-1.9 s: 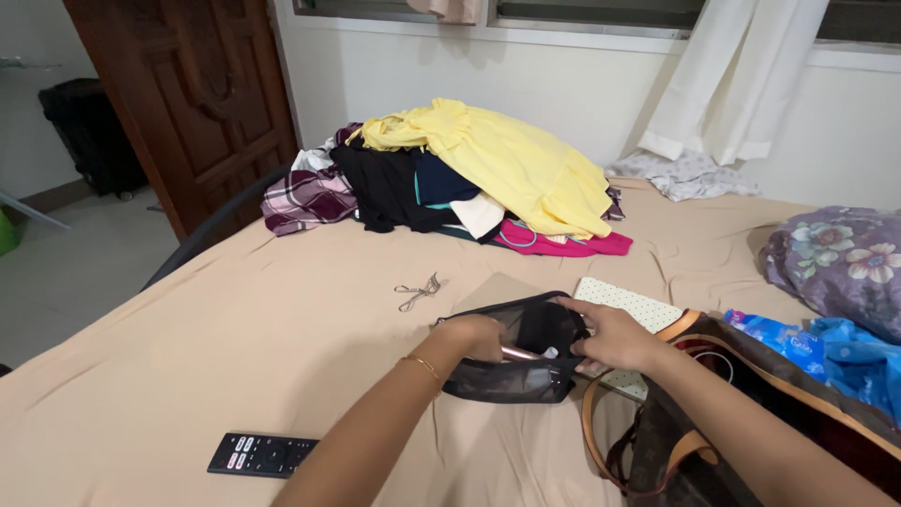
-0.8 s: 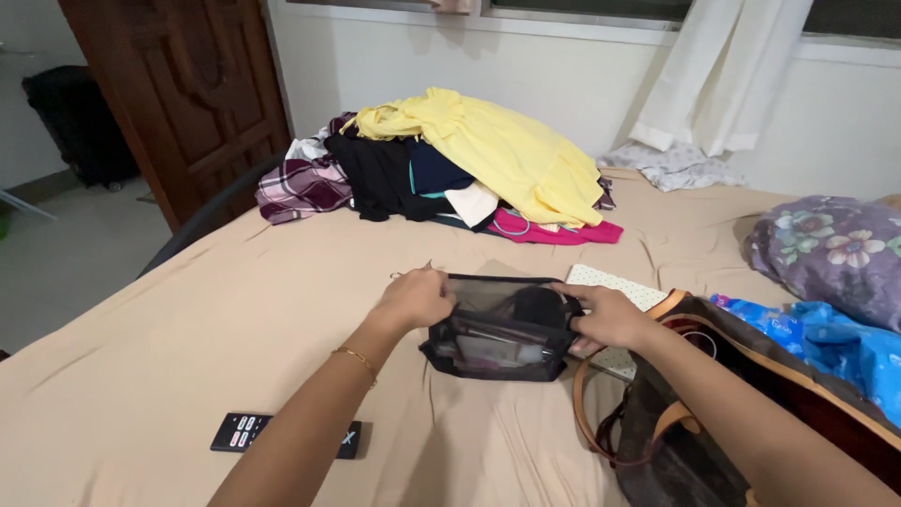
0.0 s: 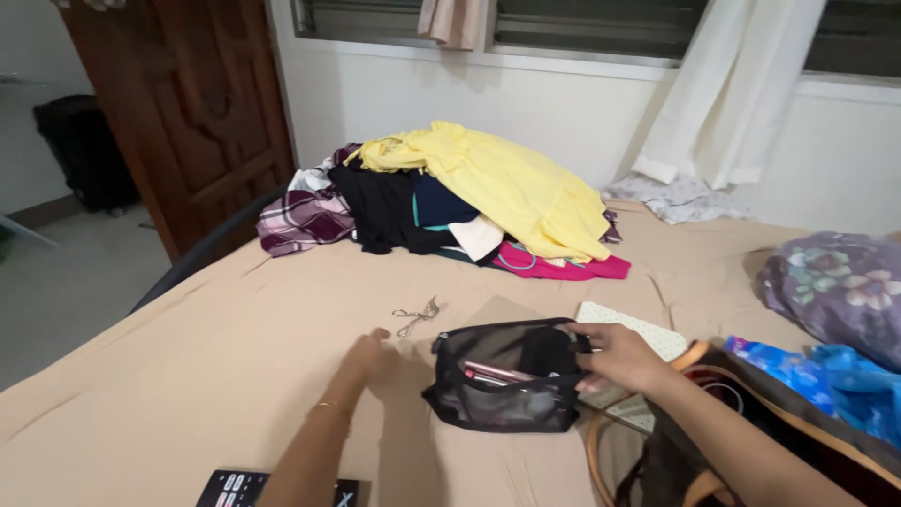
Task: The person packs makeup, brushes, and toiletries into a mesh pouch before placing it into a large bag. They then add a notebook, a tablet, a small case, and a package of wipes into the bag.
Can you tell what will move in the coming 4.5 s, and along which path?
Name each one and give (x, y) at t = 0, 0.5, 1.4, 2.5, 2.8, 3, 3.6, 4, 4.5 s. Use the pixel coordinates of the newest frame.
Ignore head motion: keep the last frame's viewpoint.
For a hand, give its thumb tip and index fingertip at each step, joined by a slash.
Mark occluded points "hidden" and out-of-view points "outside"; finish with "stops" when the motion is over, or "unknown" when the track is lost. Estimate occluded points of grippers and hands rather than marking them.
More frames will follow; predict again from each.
black mesh pouch: (507, 377) (507, 374) (503, 377) (504, 381) (513, 395) (507, 424) (509, 415) (510, 404) (509, 403)
metal eyelash curler: (417, 317) (413, 310) (432, 273) hidden hidden (523, 417) (531, 402) (535, 393) (538, 398)
left hand: (390, 347)/(385, 331) (411, 356)/(411, 334) (421, 263)/(431, 260) (447, 360)/(450, 345) (445, 346)/(437, 355) (446, 353)/(438, 362) (441, 346)/(439, 350) (441, 339)/(439, 347) (437, 333)/(438, 329)
right hand: (580, 361)/(565, 331) (579, 358)/(569, 327) (576, 362)/(564, 330) (587, 371)/(572, 337) (618, 364)/(585, 357) (613, 379)/(579, 376) (613, 375)/(581, 369) (613, 373)/(580, 357) (604, 374)/(580, 359)

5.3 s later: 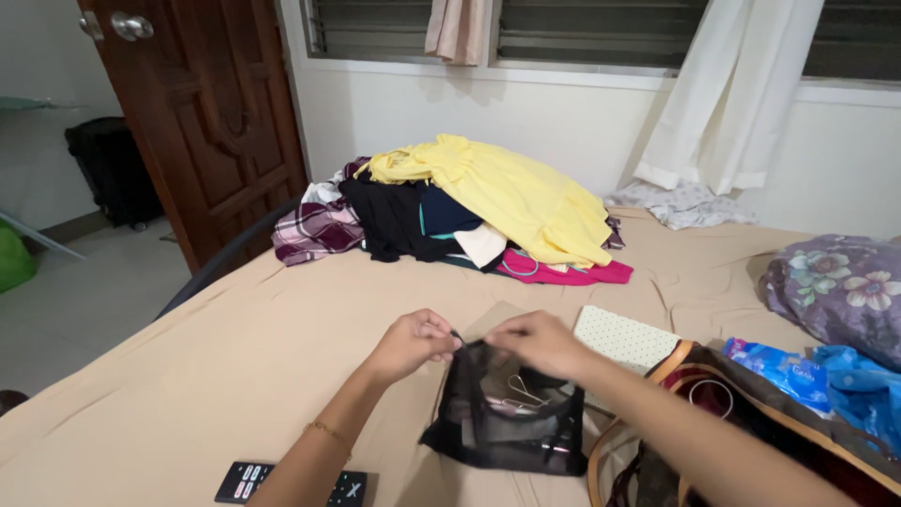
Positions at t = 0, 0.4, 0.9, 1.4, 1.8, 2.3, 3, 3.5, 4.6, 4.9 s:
black mesh pouch: (510, 413) (506, 418) (507, 420) (508, 409) (508, 419) (505, 423) (681, 322) (820, 350) outside outside
brown monogram tote bag: (753, 434) (753, 434) (753, 434) (753, 434) (753, 434) (753, 434) (753, 434) outside outside outside
white wired earphones: (711, 399) (711, 399) (711, 399) (711, 399) (711, 399) (711, 399) (711, 399) (711, 399) (711, 399) (820, 455)
left hand: (454, 341)/(448, 328) (456, 356)/(448, 337) (462, 356)/(460, 354) (428, 350)/(426, 352) (457, 373)/(454, 366) (463, 363)/(464, 358) (558, 360)/(563, 358) outside/(765, 482) outside outside/(812, 487)
right hand: (490, 342)/(492, 345) (470, 351)/(471, 350) (495, 362)/(490, 359) (622, 367)/(612, 371) (541, 406)/(536, 341) (515, 429)/(522, 410) (693, 341)/(700, 342) (842, 373)/(862, 388) outside outside

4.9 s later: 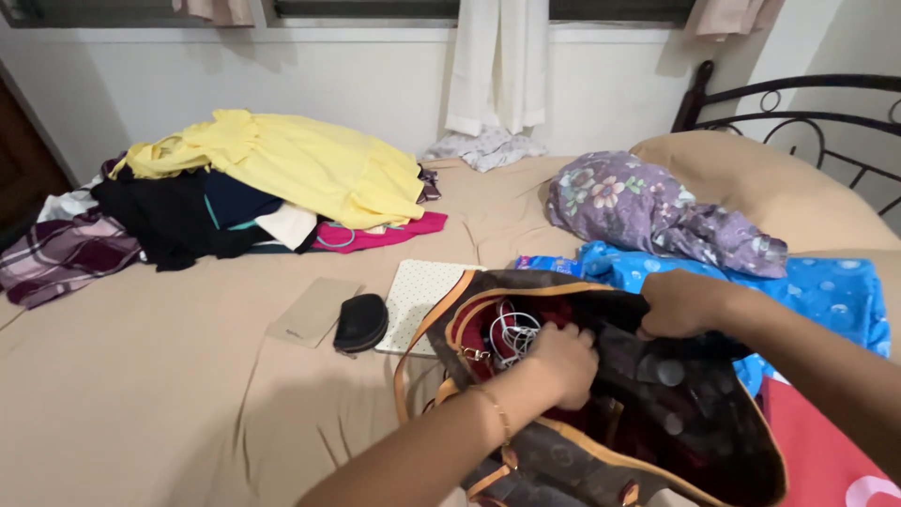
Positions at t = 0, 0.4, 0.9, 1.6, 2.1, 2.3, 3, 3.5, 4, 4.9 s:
black mesh pouch: (669, 373) (656, 365) (650, 361) (644, 367) (648, 358) (650, 355) (628, 372) (568, 372) (549, 368) (551, 337)
white wired earphones: (515, 338) (511, 330) (504, 320) (492, 338) stops
clear grey plastic case: (532, 387) (532, 387) (532, 387) (527, 387) (523, 387) (526, 387) (529, 361) (516, 345) (530, 328) (639, 370)
left hand: (567, 391)/(571, 358) (516, 348)/(509, 334) (512, 363)/(497, 351) (555, 401)/(551, 409) (533, 425)/(515, 396) (534, 437)/(502, 401) (556, 331)/(538, 358) (532, 305)/(509, 350) (523, 288)/(523, 346) (559, 443)/(573, 398)
right hand: (644, 334)/(653, 315) (647, 334)/(658, 315) (642, 329)/(651, 314) (633, 327)/(642, 315) (644, 314)/(652, 302) (656, 313)/(660, 303) (632, 316)/(642, 309) (572, 321)/(573, 314) (563, 294)/(547, 323) (588, 306)/(592, 319)

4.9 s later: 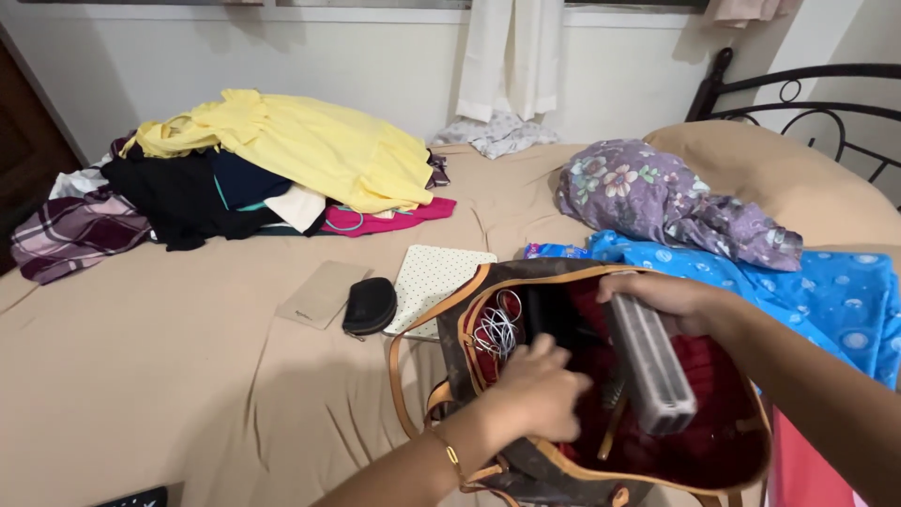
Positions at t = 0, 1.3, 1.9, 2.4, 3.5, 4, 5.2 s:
black mesh pouch: (560, 327) (543, 359) stops
brown monogram tote bag: (598, 383) (592, 385) (601, 388) (597, 385) (591, 356) (604, 348) (600, 368)
clear grey plastic case: (650, 362) (590, 398) stops
small black zip purse: (369, 306) (369, 306) (369, 306) (369, 306) (369, 306) (375, 299) (585, 337)
left hand: (566, 432)/(581, 389) outside/(539, 483) outside/(592, 499) outside (529, 463)/(547, 454) (389, 329)/(365, 298) (517, 373)/(528, 353)
right hand: (600, 297)/(602, 310) (714, 355)/(689, 281) (736, 417)/(701, 287) (740, 404)/(689, 315) (646, 285)/(653, 272) (642, 297)/(649, 285) (599, 321)/(579, 308)

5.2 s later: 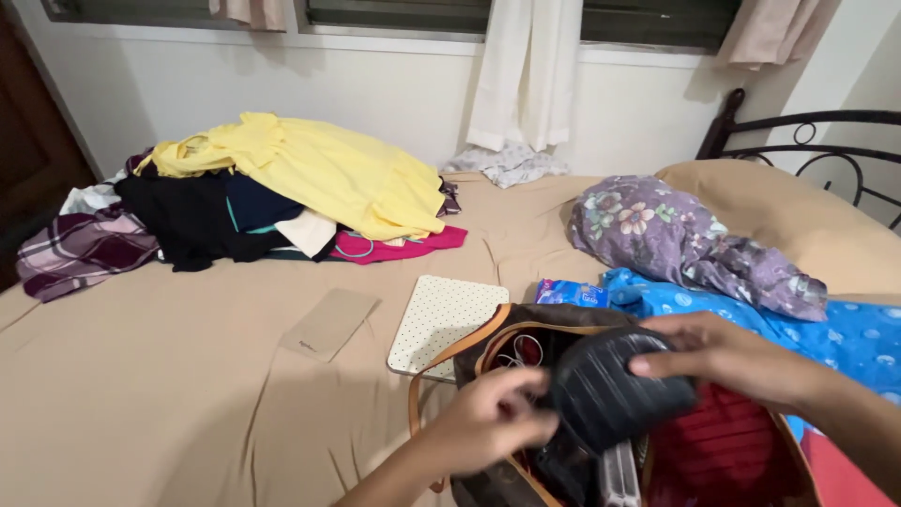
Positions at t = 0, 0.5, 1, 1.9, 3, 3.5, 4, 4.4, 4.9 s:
brown monogram tote bag: (633, 420) (632, 410) (632, 412) (621, 414) (621, 403) (615, 413) (634, 413) stops
small black zip purse: (619, 386) (567, 437) (580, 460) (598, 493) (582, 484) (582, 484) (582, 484) hidden hidden
tablet in polka-dot cover: (445, 324) (445, 324) (445, 324) (445, 324) (445, 321) (450, 282) (426, 186) (614, 312) (692, 377)
left hand: (542, 422)/(553, 398) outside (530, 494)/(527, 471) outside (426, 355)/(398, 373) (427, 299)/(424, 300) (399, 209)/(386, 213) (617, 432)/(604, 379) (534, 355)/(525, 349)
right hand: (633, 368)/(609, 350) (577, 463)/(571, 423) (587, 470)/(577, 461) (591, 490)/(557, 448) (775, 506)/(730, 397) (760, 494)/(724, 402) (647, 228)/(616, 256) (627, 235)/(616, 243) (687, 279)/(665, 277)

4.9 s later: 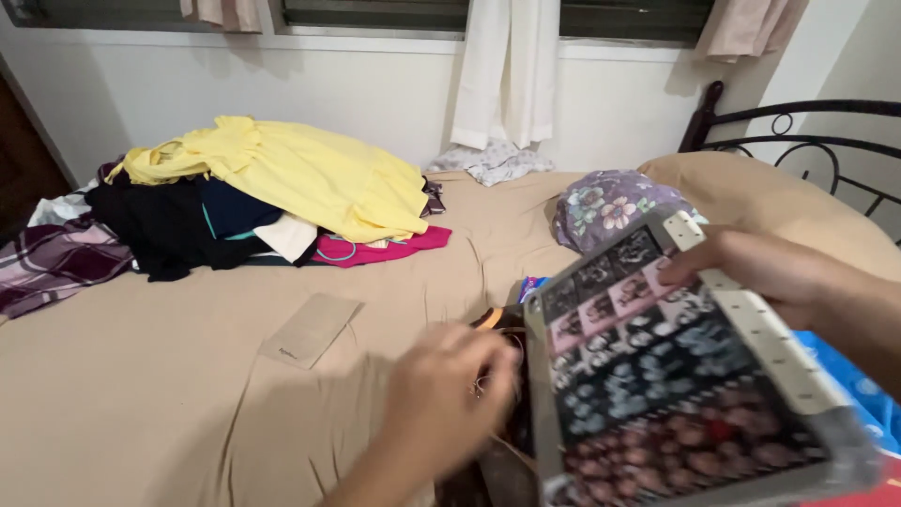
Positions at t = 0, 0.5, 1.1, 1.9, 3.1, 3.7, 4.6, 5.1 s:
black mesh pouch: (549, 398) (549, 398) (549, 398) (549, 398) (549, 398) (549, 398) (549, 398) (545, 362)
brown monogram tote bag: (510, 430) (512, 399) (541, 398) (534, 390) (581, 402) (592, 404) (594, 400) (582, 394)
tablet in polka-dot cover: (676, 373) (678, 396) (715, 393) (678, 392) (551, 349) (524, 333) (528, 316) (531, 317)
left hand: (512, 358)/(503, 352) (476, 420)/(471, 412) (500, 406)/(497, 372) (533, 445)/(535, 439) (499, 459)/(468, 438) (519, 414)/(470, 424) (521, 386)/(488, 382) (516, 389)/(496, 376)
right hand: (666, 274)/(645, 272) (641, 301)/(642, 318) (683, 307)/(685, 319) (625, 311)/(630, 326) (558, 293)/(556, 300) (512, 311)/(532, 300) (554, 389)/(521, 374) (581, 379)/(566, 360)

